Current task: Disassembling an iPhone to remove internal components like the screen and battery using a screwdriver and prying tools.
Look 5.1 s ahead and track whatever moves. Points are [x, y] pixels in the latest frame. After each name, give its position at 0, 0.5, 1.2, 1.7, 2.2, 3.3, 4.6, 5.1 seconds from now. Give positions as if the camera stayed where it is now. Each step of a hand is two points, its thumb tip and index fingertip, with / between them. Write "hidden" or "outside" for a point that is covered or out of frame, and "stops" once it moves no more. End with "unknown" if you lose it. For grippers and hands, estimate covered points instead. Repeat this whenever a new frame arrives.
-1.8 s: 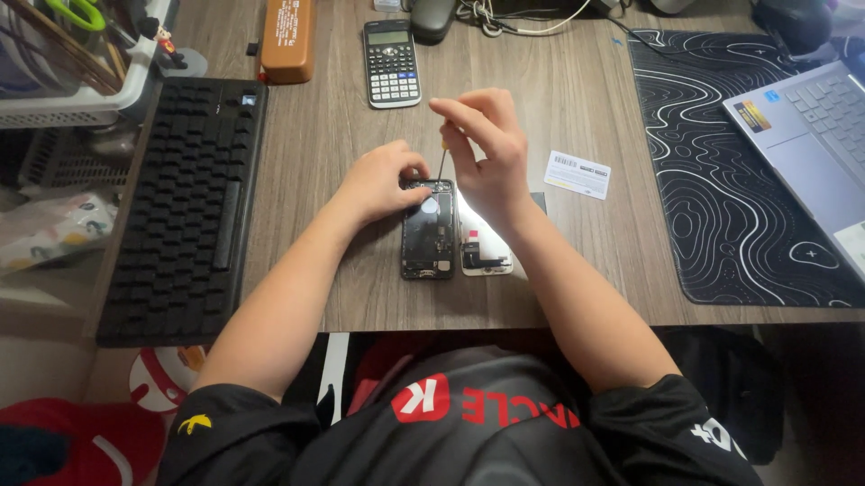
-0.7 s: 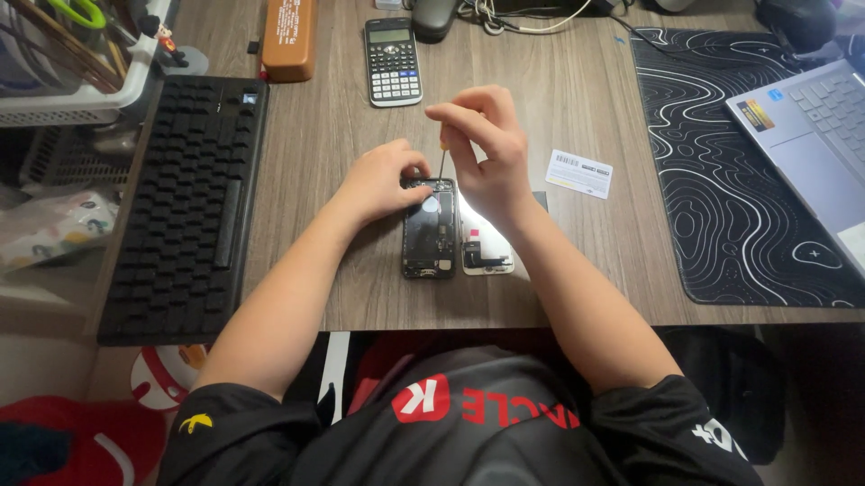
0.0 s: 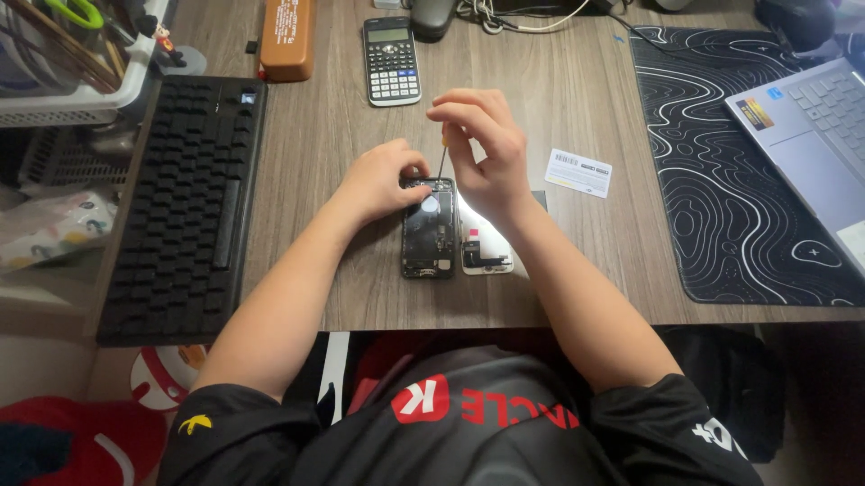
right hand: [457, 121]/[432, 121] [455, 120]/[434, 115] [456, 116]/[434, 113] [453, 119]/[431, 112] [453, 121]/[432, 104] [457, 118]/[439, 102] [448, 126]/[436, 116] [456, 121]/[432, 115]

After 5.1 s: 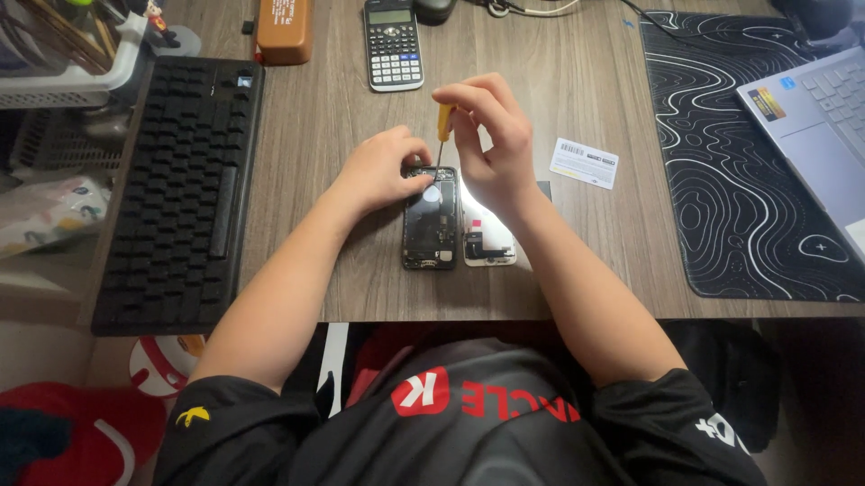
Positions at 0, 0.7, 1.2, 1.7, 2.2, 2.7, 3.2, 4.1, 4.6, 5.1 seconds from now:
left hand: [432, 180]/[426, 170] [432, 180]/[427, 172] [432, 180]/[426, 170] [431, 180]/[426, 171] [431, 179]/[426, 171] [432, 179]/[426, 170] [432, 179]/[426, 170] [431, 178]/[425, 169] [425, 171]/[423, 168] [411, 162]/[409, 169]

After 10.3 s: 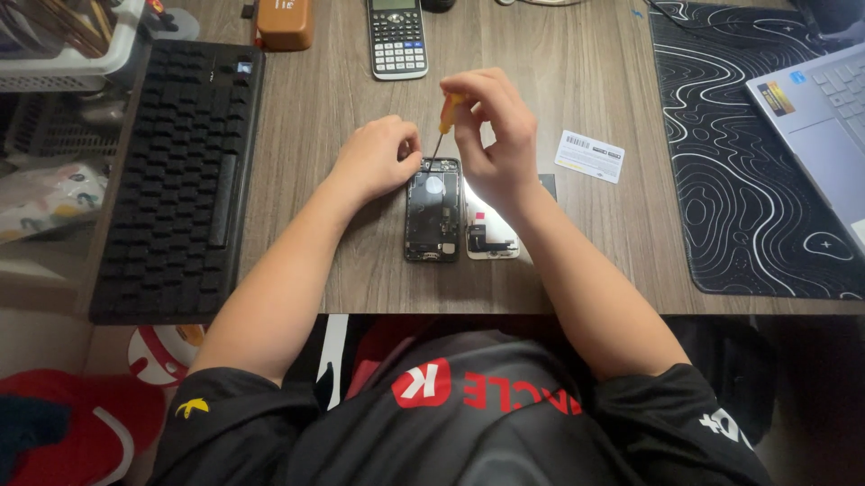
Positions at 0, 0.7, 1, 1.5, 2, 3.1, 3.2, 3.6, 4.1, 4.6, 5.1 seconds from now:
right hand: [467, 107]/[444, 90] [455, 102]/[440, 96] [471, 98]/[442, 94] [456, 99]/[441, 91] [462, 103]/[443, 92] [464, 100]/[441, 90] [459, 100]/[442, 90] [459, 103]/[443, 91] [462, 100]/[443, 91] [458, 103]/[441, 94] [441, 115]/[435, 87]

